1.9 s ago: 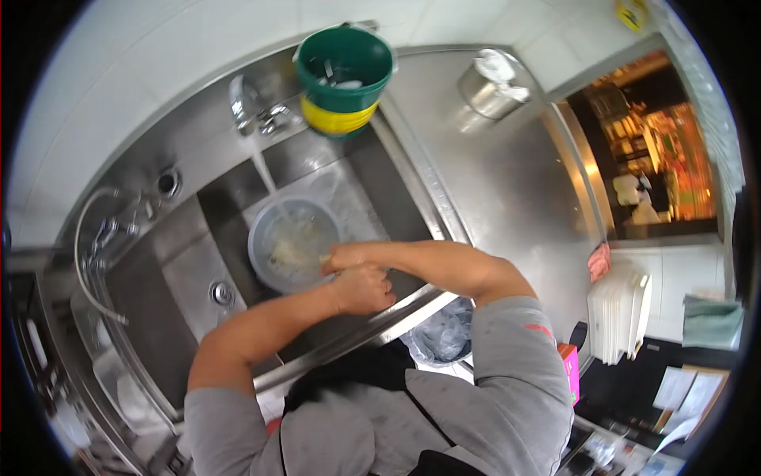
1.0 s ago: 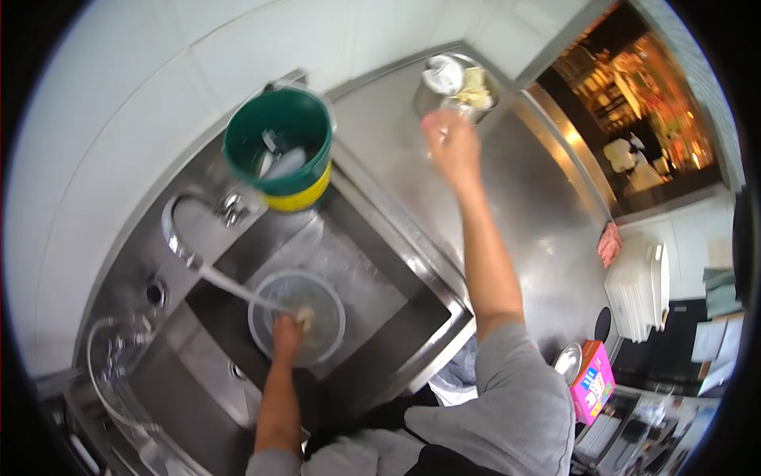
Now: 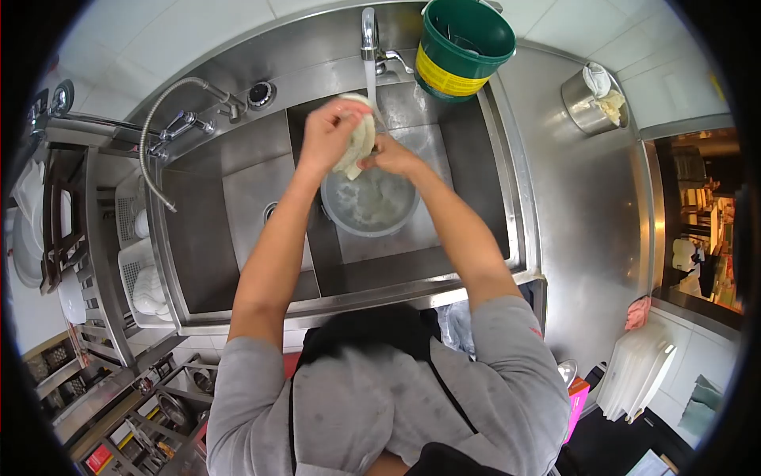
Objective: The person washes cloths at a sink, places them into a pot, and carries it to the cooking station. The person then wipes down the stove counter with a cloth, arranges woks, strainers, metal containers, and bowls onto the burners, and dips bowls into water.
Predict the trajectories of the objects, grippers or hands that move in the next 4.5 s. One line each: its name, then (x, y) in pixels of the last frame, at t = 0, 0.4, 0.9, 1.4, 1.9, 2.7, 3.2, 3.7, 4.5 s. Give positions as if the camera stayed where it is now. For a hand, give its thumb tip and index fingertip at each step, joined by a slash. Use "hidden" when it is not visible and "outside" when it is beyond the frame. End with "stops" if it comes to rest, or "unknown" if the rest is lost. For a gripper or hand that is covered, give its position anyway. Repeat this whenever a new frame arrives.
pale yellow cloth: (357, 137) (369, 131) (433, 149) (438, 185) (458, 225) (609, 84) stops
pale yellow cloth: (376, 202) (376, 202) (376, 202) (376, 202) (376, 202) (376, 202) (370, 209) (364, 186) (360, 138)
left hand: (357, 116)/(366, 112) (351, 155)/(349, 132) (418, 158)/(421, 150) (448, 185)/(455, 178) (461, 250)/(463, 247) (388, 238)/(386, 230) (346, 180)/(338, 152) (367, 193)/(372, 178) (352, 117)/(366, 113)
right hand: (363, 157)/(356, 145) (362, 136)/(363, 123) (431, 143)/(434, 137) (448, 155)/(434, 161) (412, 198)/(413, 197) (517, 99)/(516, 96) (358, 235)/(372, 232) (358, 180)/(361, 183) (374, 121)/(378, 125)

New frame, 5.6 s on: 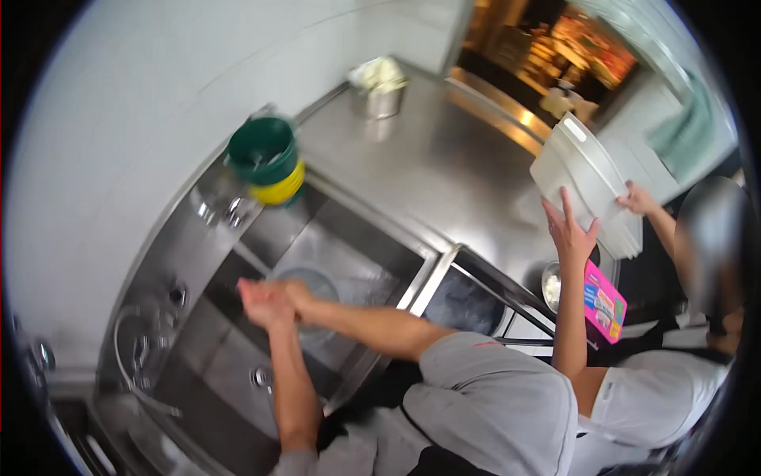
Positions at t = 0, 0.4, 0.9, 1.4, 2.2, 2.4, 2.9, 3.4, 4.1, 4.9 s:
pale yellow cloth: (281, 300) (286, 249) (377, 70) (376, 86) (368, 99) (368, 99) (368, 99) (368, 99) hidden hidden
translucent plastic bucket: (304, 305) (304, 305) (303, 306) (295, 293) (330, 299) (325, 274) (304, 294) (318, 283) (235, 312) outside
steel pot of cloths: (379, 89) (379, 89) (379, 89) (379, 89) (379, 89) (379, 89) (379, 89) (375, 114) (371, 117) (239, 436)
chrome faucet handle: (239, 211) (239, 211) (239, 211) (239, 211) (239, 211) (239, 211) (231, 199) (214, 208) (214, 208) hidden
left hand: (237, 283)/(255, 300) (245, 267)/(263, 257) (333, 336)/(328, 329) (296, 306)/(294, 296) (294, 306)/(297, 295) (287, 307)/(285, 299) (290, 293)/(291, 296) (266, 308)/(273, 303) (224, 378)/(230, 354) outside
right hand: (272, 282)/(266, 293) (302, 219)/(292, 237) (357, 85)/(367, 82) (356, 107)/(364, 105) (268, 243)/(268, 252) (236, 258)/(234, 266) (227, 192)/(226, 192) (346, 127)/(359, 118) (355, 113)/(380, 110) outside

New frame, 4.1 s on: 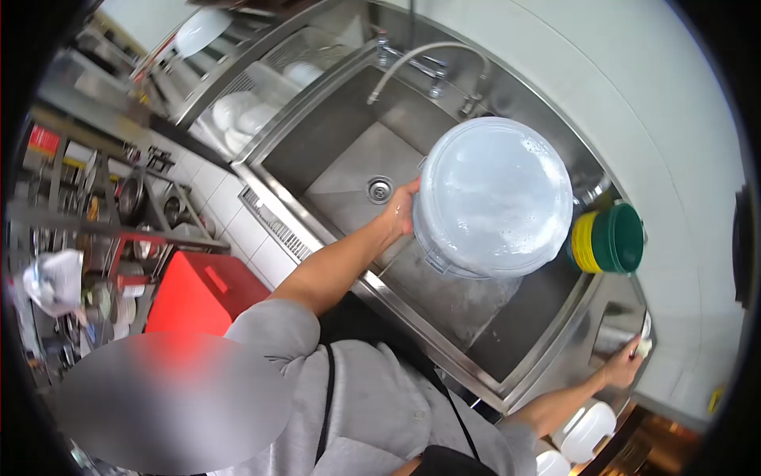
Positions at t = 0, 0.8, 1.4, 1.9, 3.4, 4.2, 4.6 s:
translucent plastic bucket: (492, 199) (184, 238) (155, 206) (136, 171) (231, 119) hidden hidden
steel pot of cloths: (621, 336) (344, 199) (129, 191) (106, 133) (179, 32) (107, 94) (105, 122)
left hand: (424, 173)/(447, 183) (138, 235)/(148, 230) (146, 206)/(147, 205) (141, 170)/(143, 167) (223, 135)/(223, 141) (99, 107)/(101, 108) (103, 132)/(102, 132)
right hand: (637, 335)/(632, 354) (256, 260)/(300, 269) (109, 203)/(118, 189) (103, 134)/(108, 127) (155, 41)/(158, 38) (105, 96)/(107, 88) (101, 110)/(102, 108)

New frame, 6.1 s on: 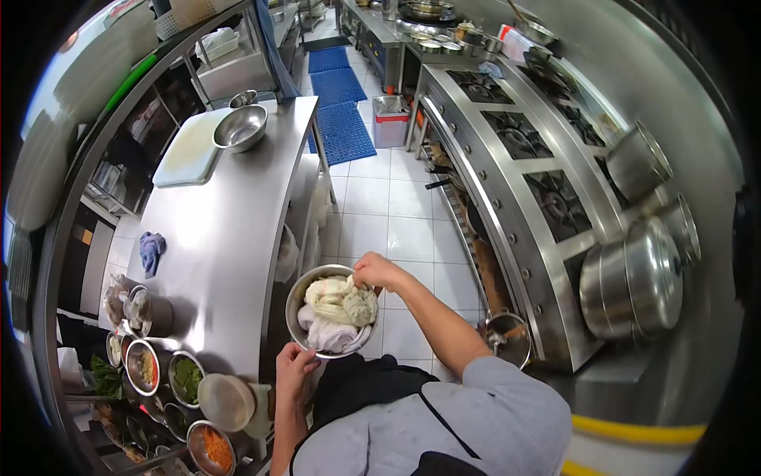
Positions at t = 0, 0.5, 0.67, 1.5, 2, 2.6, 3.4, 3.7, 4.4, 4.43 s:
steel pot of cloths: (332, 311) (383, 179) (395, 146) (335, 64) (339, 35) (316, 23) (287, 11) (276, 13) stops
left hand: (310, 351)/(307, 353) (349, 176)/(345, 176) (363, 136)/(358, 135) (321, 55)/(316, 56) (324, 30)/(322, 31) (305, 22)/(305, 24) (283, 7)/(283, 8) (273, 10)/(273, 11) stops
right hand: (358, 282)/(359, 284) (410, 169)/(408, 170) (419, 139)/(417, 140) (350, 54)/(350, 53) (349, 26)/(350, 25) (323, 10)/(325, 9) (320, 1)/(321, 3) stops

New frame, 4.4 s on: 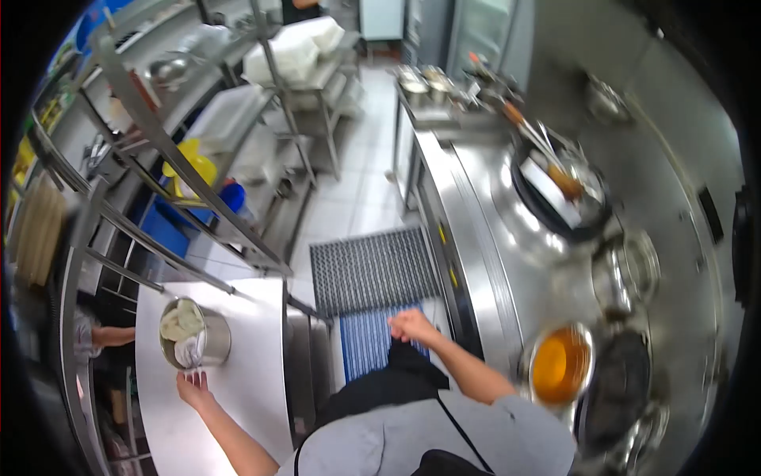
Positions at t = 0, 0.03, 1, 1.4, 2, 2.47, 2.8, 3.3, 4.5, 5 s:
left hand: (179, 373)/(181, 371) (181, 375)/(181, 375) (314, 229)/(314, 230) (310, 239)/(311, 241) (329, 215)/(328, 218) (372, 176)/(372, 179) (394, 180)/(395, 184) (361, 207)/(359, 209) (441, 186)/(444, 192) (443, 191)/(445, 197)
right hand: (388, 320)/(393, 330) (388, 312)/(393, 322) (423, 250)/(425, 257) (435, 287)/(436, 293) (438, 297)/(437, 302) (413, 296)/(407, 297) (371, 326)/(369, 323) (422, 336)/(420, 332) (507, 191)/(514, 179) (476, 62)/(488, 53)

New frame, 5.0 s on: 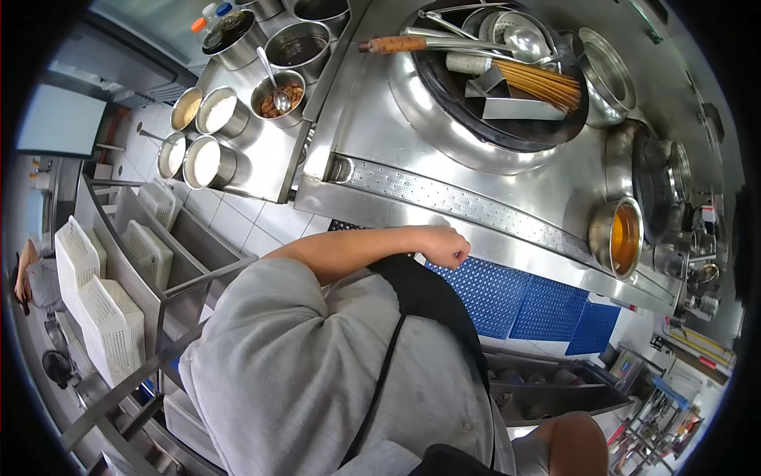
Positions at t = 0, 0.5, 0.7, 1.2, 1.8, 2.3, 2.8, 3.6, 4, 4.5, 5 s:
steel bowl of oil: (618, 237) (618, 237) (618, 237) (618, 237) (618, 237) (618, 237) (618, 237) (635, 254) (638, 333) (575, 444) (546, 463)
left hand: (453, 267)/(455, 263) (459, 267)/(462, 262) (464, 263)/(467, 259) (473, 279)/(476, 276) (522, 311)/(522, 313) (553, 340)/(556, 344) (597, 269)/(599, 271) (644, 231)/(645, 223) (659, 304)/(657, 300) (603, 424)/(600, 427) (576, 454)/(576, 452)
right hand: (621, 438)/(650, 440) (619, 434)/(640, 426) (620, 436)/(635, 425) (627, 458)/(634, 443) (530, 357)/(526, 353) (550, 373)/(549, 367) (583, 336)/(576, 336) (642, 288)/(642, 288) (630, 372)/(633, 371) (553, 470)/(555, 471) outside

